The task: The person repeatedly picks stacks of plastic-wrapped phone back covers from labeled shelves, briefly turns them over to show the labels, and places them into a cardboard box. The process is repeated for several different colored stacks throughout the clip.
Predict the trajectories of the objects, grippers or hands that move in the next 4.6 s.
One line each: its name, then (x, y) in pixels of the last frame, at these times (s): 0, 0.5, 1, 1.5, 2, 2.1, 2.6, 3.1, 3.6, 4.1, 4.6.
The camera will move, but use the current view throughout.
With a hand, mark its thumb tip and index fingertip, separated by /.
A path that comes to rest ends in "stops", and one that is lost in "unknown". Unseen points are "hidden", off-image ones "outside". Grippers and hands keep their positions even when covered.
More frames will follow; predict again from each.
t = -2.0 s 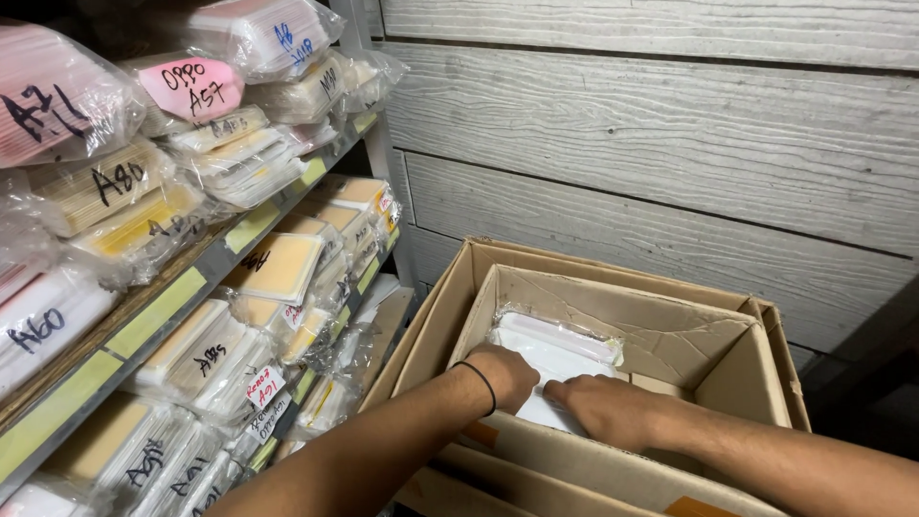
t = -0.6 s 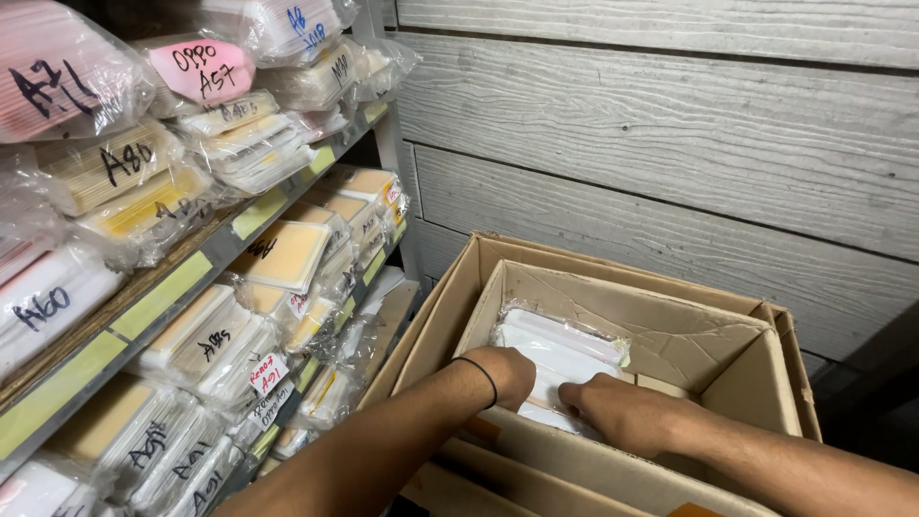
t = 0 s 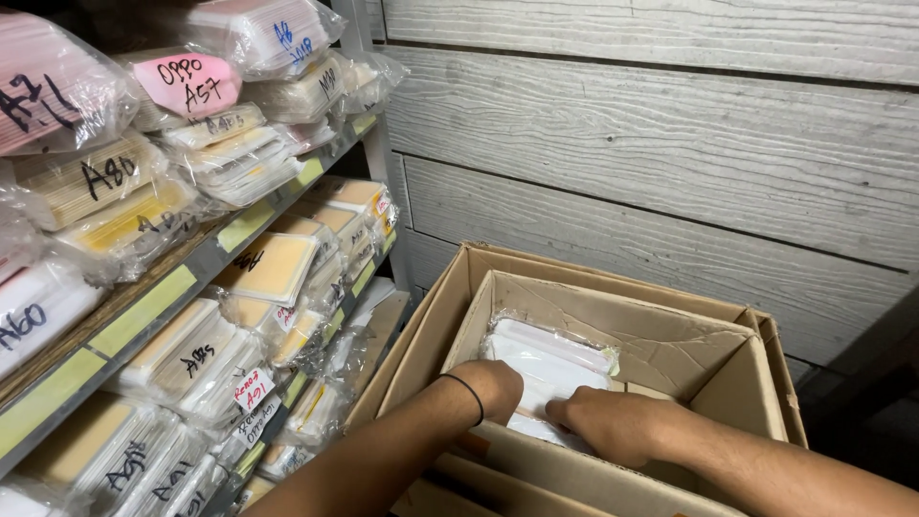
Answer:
plastic-wrapped stack of white phone back covers: (543, 376) (547, 375) (552, 379) (560, 427) (560, 427) (560, 427) (560, 427) hidden hidden hidden hidden
left hand: (489, 413)/(487, 417) (522, 434)/(507, 415) (527, 428)/(510, 417) (535, 388)/(530, 324) outside unknown
right hand: (592, 434)/(569, 438) (591, 441)/(569, 432) (609, 442)/(588, 455) (576, 426)/(569, 398) outside/(373, 402) outside/(299, 438) outside unknown

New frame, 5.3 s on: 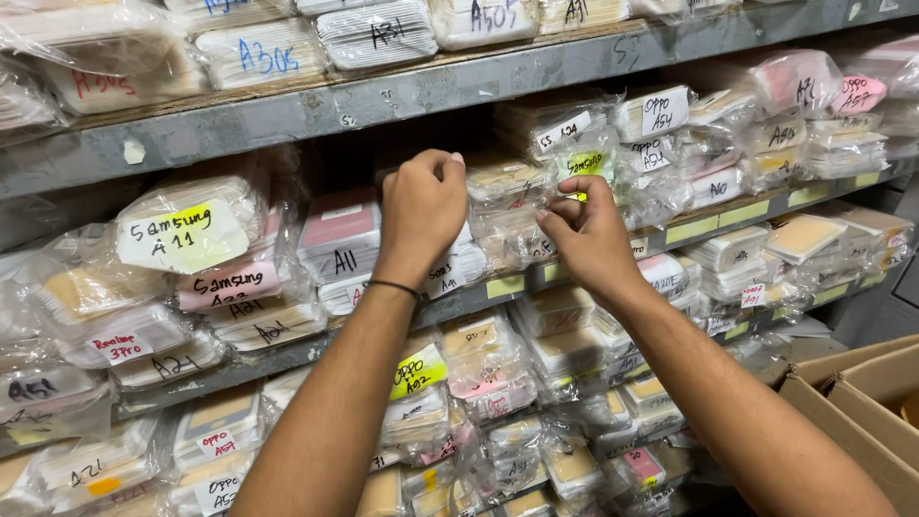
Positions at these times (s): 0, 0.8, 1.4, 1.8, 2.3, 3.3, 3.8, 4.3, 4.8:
plastic-wrapped stack of gold phone back covers: (505, 205) (495, 196) (498, 194) (490, 203) (487, 201) (500, 205) (528, 218) (534, 226) (531, 213)
right hand: (546, 219)/(563, 190) (502, 207)/(516, 180) (508, 205)/(514, 181) (511, 202)/(516, 180) (509, 200)/(517, 180) (522, 208)/(527, 191) (603, 181)/(605, 155) (589, 171)/(577, 177) (557, 174)/(558, 184)

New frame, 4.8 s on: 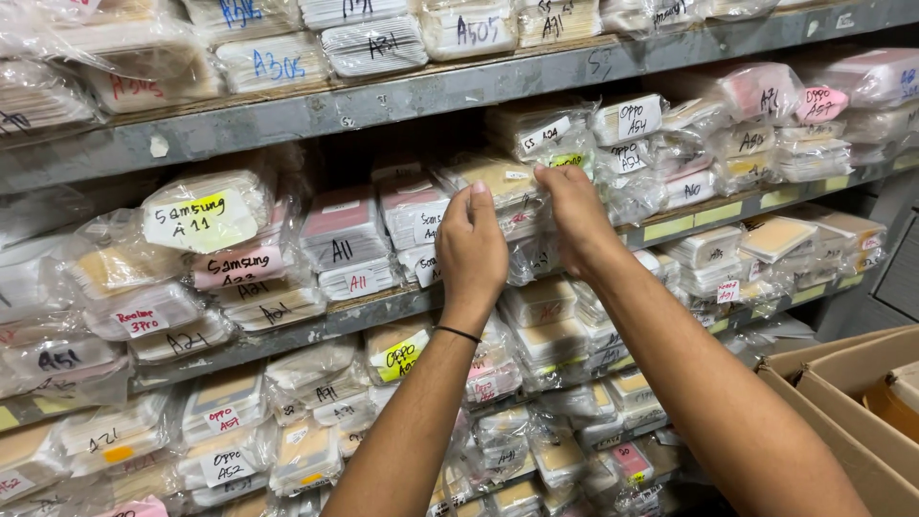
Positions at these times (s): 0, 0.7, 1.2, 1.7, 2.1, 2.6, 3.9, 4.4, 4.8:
plastic-wrapped stack of gold phone back covers: (508, 204) (496, 204) (505, 225) (502, 312) (484, 367) (483, 379) (488, 383) (483, 431) (484, 465)
left hand: (473, 178)/(475, 186) (498, 249)/(485, 235) (500, 300)/(451, 246) (521, 360)/(514, 323) (502, 417)/(476, 369) (433, 429)/(459, 370) (472, 375)/(454, 332) (411, 381)/(445, 338) (411, 394)/(451, 393)
right hand: (534, 170)/(536, 180) (551, 239)/(552, 218) (555, 266)/(556, 244) (545, 365)/(560, 333) (533, 427)/(535, 377) (520, 432)/(528, 379) (514, 390)/(530, 343) (510, 416)/(524, 362) (511, 428)/(532, 379)

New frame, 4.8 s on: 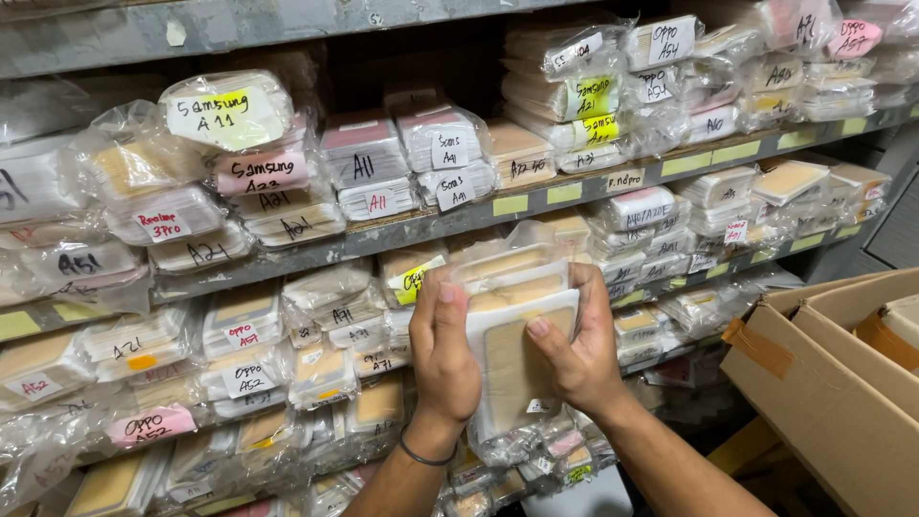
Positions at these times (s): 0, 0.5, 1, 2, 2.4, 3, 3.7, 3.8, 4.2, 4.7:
plastic-wrapped stack of gold phone back covers: (513, 349) (523, 345) (510, 322) (502, 303) (508, 302) (528, 279) (581, 229) (580, 231) (593, 249) (645, 240)
left hand: (445, 284)/(481, 287) (504, 306)/(473, 248) (494, 289)/(502, 273) (509, 267)/(479, 211) (484, 235)/(453, 198) (515, 222)/(478, 179) (517, 296)/(557, 271) (518, 289)/(563, 269) (553, 301)/(558, 290) (573, 252)/(603, 211)
right hand: (536, 321)/(554, 283) (542, 321)/(556, 271) (520, 292)/(533, 257) (519, 260)/(547, 210) (515, 305)/(518, 230) (535, 321)/(535, 254) (583, 270)/(599, 208) (582, 272)/(596, 208) (601, 276)/(613, 213) (644, 277)/(666, 225)

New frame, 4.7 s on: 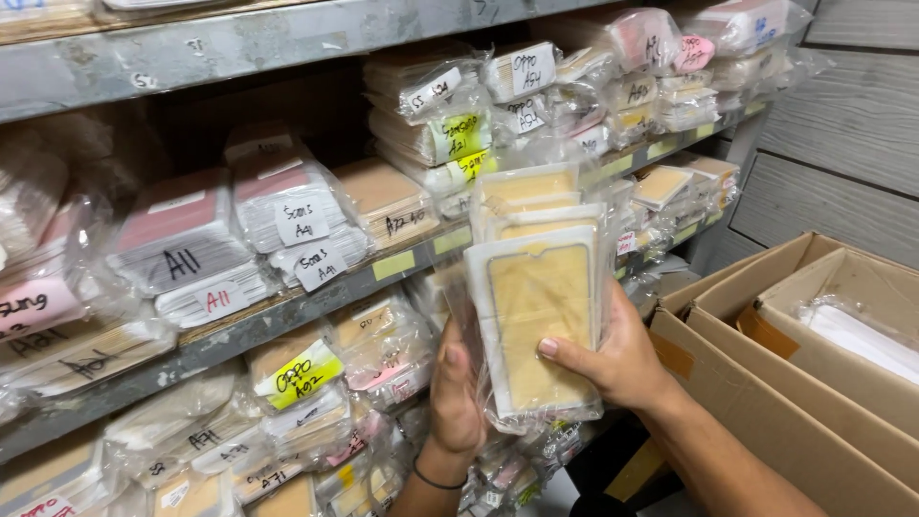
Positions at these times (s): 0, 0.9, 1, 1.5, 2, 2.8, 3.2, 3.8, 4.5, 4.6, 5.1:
plastic-wrapped stack of gold phone back covers: (537, 304) (763, 275) (801, 266) outside outside outside outside outside outside outside outside
left hand: (457, 346)/(488, 276) (728, 272)/(726, 192) (763, 279)/(749, 187) (882, 249)/(899, 169) outside outside outside outside outside outside outside
right hand: (544, 346)/(558, 276) (776, 339)/(762, 254) (807, 329)/(794, 251) outside outside outside outside outside outside outside outside

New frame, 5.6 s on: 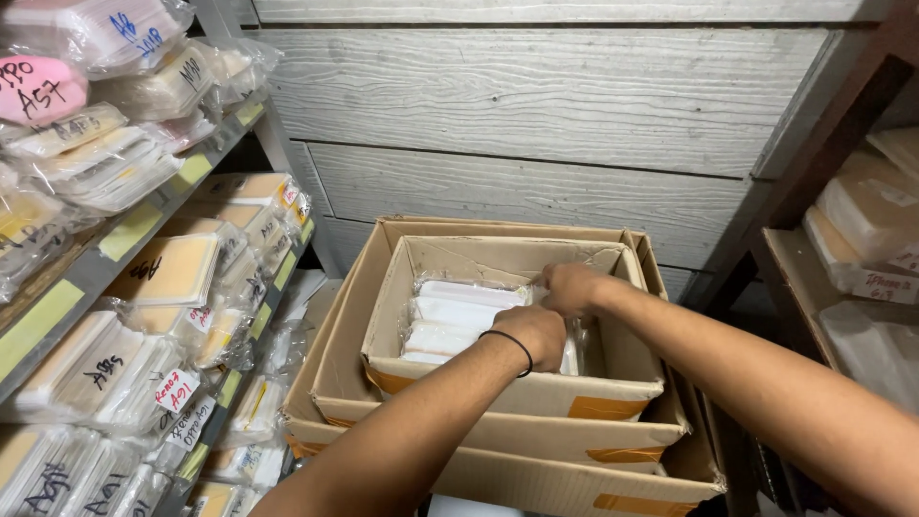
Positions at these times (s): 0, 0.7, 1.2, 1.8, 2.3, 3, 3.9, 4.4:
plastic-wrapped stack of gold phone back covers: (566, 342) (562, 344) (566, 341) (569, 335) (571, 334) (544, 344) hidden hidden
left hand: (559, 373)/(541, 351) (535, 388)/(533, 380) (563, 357)/(588, 362) (568, 367)/(575, 364) (567, 371)/(565, 371) (507, 325)/(514, 319) outside unknown
right hand: (535, 304)/(545, 293) (560, 337)/(558, 322) (567, 321)/(574, 314) (569, 311)/(570, 309) (572, 304)/(571, 307) (551, 301)/(562, 296) outside/(130, 497) outside

